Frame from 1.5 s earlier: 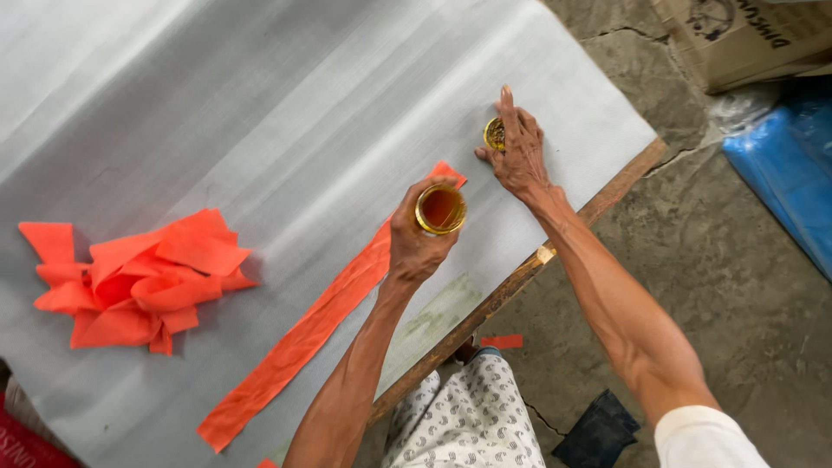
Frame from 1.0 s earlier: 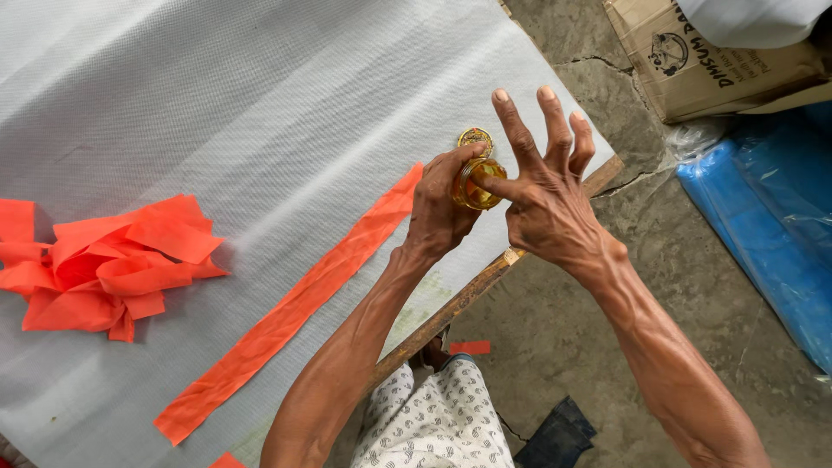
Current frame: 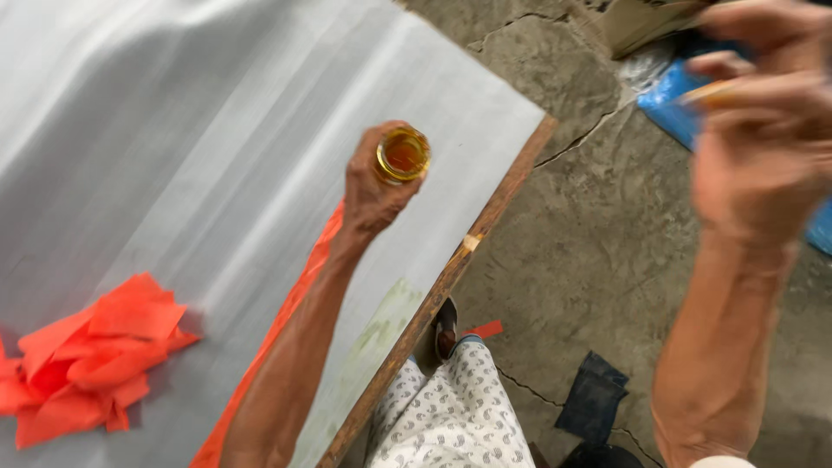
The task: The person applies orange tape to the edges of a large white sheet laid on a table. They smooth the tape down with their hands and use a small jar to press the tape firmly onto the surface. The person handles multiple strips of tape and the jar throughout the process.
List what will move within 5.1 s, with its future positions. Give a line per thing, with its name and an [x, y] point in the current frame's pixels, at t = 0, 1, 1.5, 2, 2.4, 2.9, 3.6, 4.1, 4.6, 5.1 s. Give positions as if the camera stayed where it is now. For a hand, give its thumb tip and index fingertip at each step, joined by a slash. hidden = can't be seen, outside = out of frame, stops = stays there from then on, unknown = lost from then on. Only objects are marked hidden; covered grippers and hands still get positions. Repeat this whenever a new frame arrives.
small glass jar of amber glue: [402, 155] [546, 92] [538, 93] [507, 132] [500, 144] [502, 145] [491, 182] [491, 181] [481, 166] [476, 121]
left hand: [425, 174]/[405, 131] [540, 117]/[542, 86] [532, 120]/[533, 91] [505, 163]/[511, 129] [498, 169]/[497, 144] [499, 178]/[501, 147] [485, 196]/[505, 164] [487, 197]/[501, 169] [492, 187]/[494, 152] [481, 155]/[481, 116]
right hand: [706, 106]/[687, 118] [559, 185]/[545, 123] [515, 250]/[481, 205] [506, 253]/[480, 199] [487, 278]/[461, 232] [451, 343]/[414, 321] [528, 196]/[489, 187] [525, 200]/[493, 193] [543, 207]/[497, 180] [577, 170]/[567, 153]

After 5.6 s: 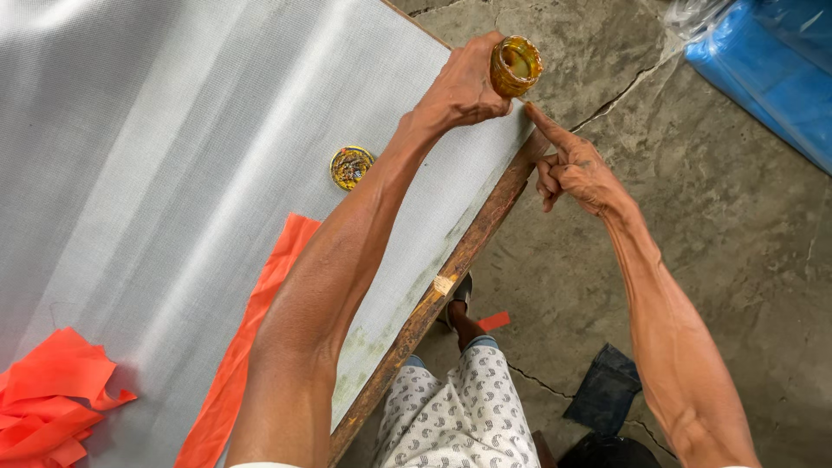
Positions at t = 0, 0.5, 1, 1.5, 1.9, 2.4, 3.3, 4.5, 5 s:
small glass jar of amber glue: [515, 66] [515, 65] [463, 116] [474, 101] [453, 151] [461, 155] [426, 118] [424, 133] [423, 135]
left hand: [503, 103]/[504, 68] [507, 97]/[504, 58] [450, 147]/[449, 116] [460, 131]/[460, 103] [447, 165]/[458, 139] [459, 174]/[467, 136] [430, 153]/[427, 108] [408, 155]/[409, 128] [418, 161]/[412, 129]
right hand: [550, 182]/[531, 105] [504, 245]/[460, 201] [482, 276]/[435, 239] [459, 308]/[407, 279] [539, 199]/[496, 169] [514, 165]/[466, 155] [537, 195]/[514, 123] [469, 263]/[443, 240] [466, 296]/[436, 262]

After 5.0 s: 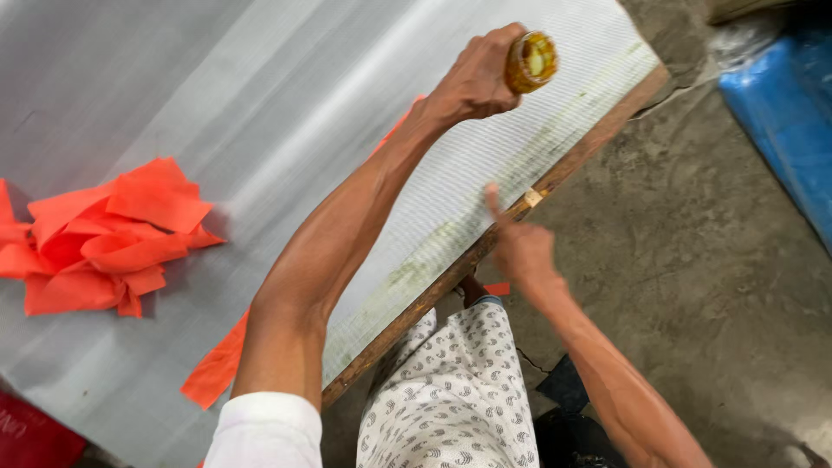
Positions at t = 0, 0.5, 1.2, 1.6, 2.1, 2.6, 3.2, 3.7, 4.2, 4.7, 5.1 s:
small glass jar of amber glue: [530, 62] [592, 45] [584, 55] [589, 42] [584, 43] [582, 28] [579, 29] [582, 29] [574, 33] [569, 34] [562, 33]
left hand: [514, 90]/[521, 52] [574, 86]/[585, 40] [560, 86]/[569, 51] [560, 74]/[570, 41] [564, 78]/[574, 45] [564, 77]/[572, 32] [560, 74]/[572, 29] [560, 69]/[572, 24] [550, 68]/[564, 30] [544, 68]/[560, 30] [540, 73]/[550, 38]
right hand: [508, 250]/[486, 208] [642, 126]/[638, 68] [657, 132]/[621, 81] [671, 122]/[631, 86] [630, 88]/[583, 80] [632, 135]/[635, 75] [580, 190]/[547, 123] [605, 182]/[570, 125] [560, 188]/[546, 136] [477, 222]/[472, 176] [470, 248]/[428, 216]

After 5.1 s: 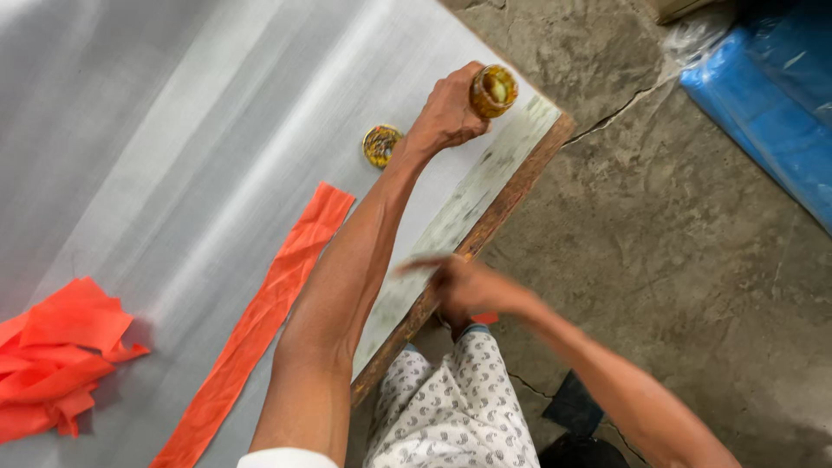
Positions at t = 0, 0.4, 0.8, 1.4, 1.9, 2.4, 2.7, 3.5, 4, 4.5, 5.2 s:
small glass jar of amber glue: [491, 92] [495, 95] [496, 95] [332, 108] [257, 233] [249, 275] [258, 291] [66, 341] stops
stained yellow jar lid: [382, 146] [382, 146] [382, 146] [382, 146] [336, 144] [240, 275] [266, 278] [40, 352] stops
long orange tape strip: [259, 325] [259, 325] [259, 325] [259, 325] [259, 325] [259, 325] [259, 325] [259, 325] [405, 301] [406, 230] [293, 250]
left hand: [482, 123]/[484, 92] [492, 132]/[491, 91] [491, 129]/[491, 91] [383, 114]/[349, 82] [300, 223]/[255, 205] [299, 256]/[255, 236] [293, 270]/[242, 262] [409, 297]/[357, 287] [447, 307]/[448, 306] [349, 429]/[322, 423] [252, 304]/[219, 243]
right hand: [442, 299]/[397, 275] [550, 137]/[539, 93] [583, 122]/[571, 90] [580, 119]/[553, 58] [351, 173]/[324, 81] [283, 286]/[177, 218] [414, 149]/[398, 103] [426, 250]/[412, 161] [501, 263]/[461, 154] [558, 182]/[564, 33] [372, 222]/[374, 147]

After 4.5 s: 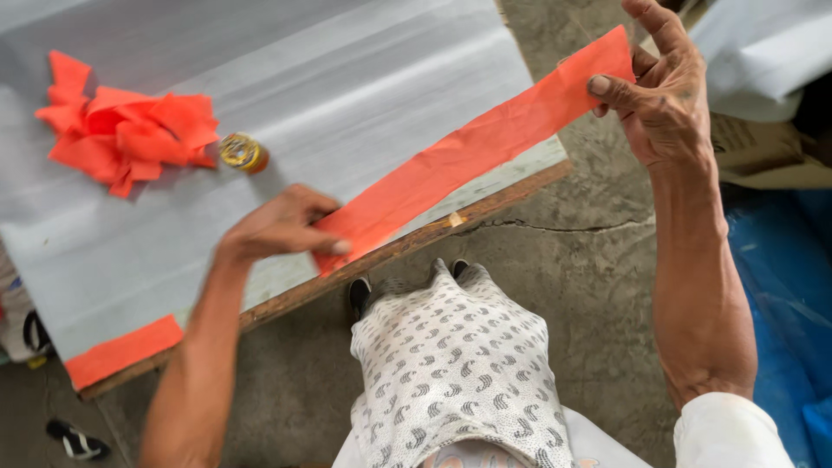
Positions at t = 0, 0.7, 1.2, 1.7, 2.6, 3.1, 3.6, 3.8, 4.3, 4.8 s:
long orange tape strip: [449, 162] [344, 138] [386, 165] [372, 171] [366, 170] [369, 171] [375, 168] [381, 161] [385, 156] [388, 153]
left hand: [350, 248]/[329, 241] [310, 155]/[309, 102] [455, 128]/[439, 134] [462, 115]/[453, 127] [454, 118]/[448, 126] [460, 121]/[453, 129] [468, 124]/[459, 134] [474, 124]/[465, 132] [481, 118]/[461, 126] [483, 110]/[461, 124]
right hand: [594, 81]/[632, 1] [432, 131]/[460, 75] [483, 117]/[509, 73] [490, 102]/[517, 71] [495, 104]/[515, 80] [495, 105]/[518, 85] [504, 104]/[529, 86] [515, 102]/[541, 72] [504, 105]/[541, 71] [511, 101]/[539, 58]

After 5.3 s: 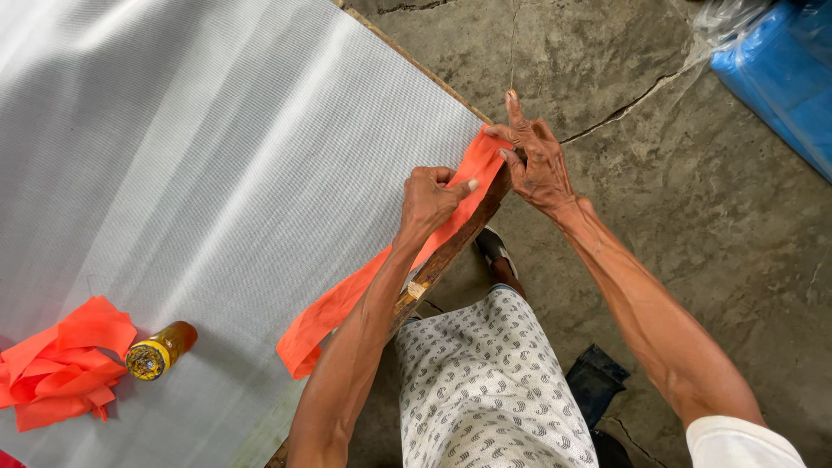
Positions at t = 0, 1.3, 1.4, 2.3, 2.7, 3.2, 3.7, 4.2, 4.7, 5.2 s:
long orange tape strip: [385, 257] [464, 186] [466, 188] [474, 192] [481, 186] [485, 181] [481, 176] stops
left hand: [472, 181]/[452, 201] [447, 203]/[435, 210] [448, 212]/[442, 215] [431, 236]/[406, 241] [431, 248]/[413, 250] [416, 254]/[385, 262] [422, 249]/[403, 259] stops
right hand: [501, 150]/[513, 94] [589, 77]/[637, 22] [584, 82]/[634, 23] [598, 62]/[647, 20] [569, 80]/[640, 29] [576, 71]/[638, 23] [546, 93]/[603, 31] [564, 68]/[603, 27] [529, 82]/[580, 35] [518, 92]/[562, 47]

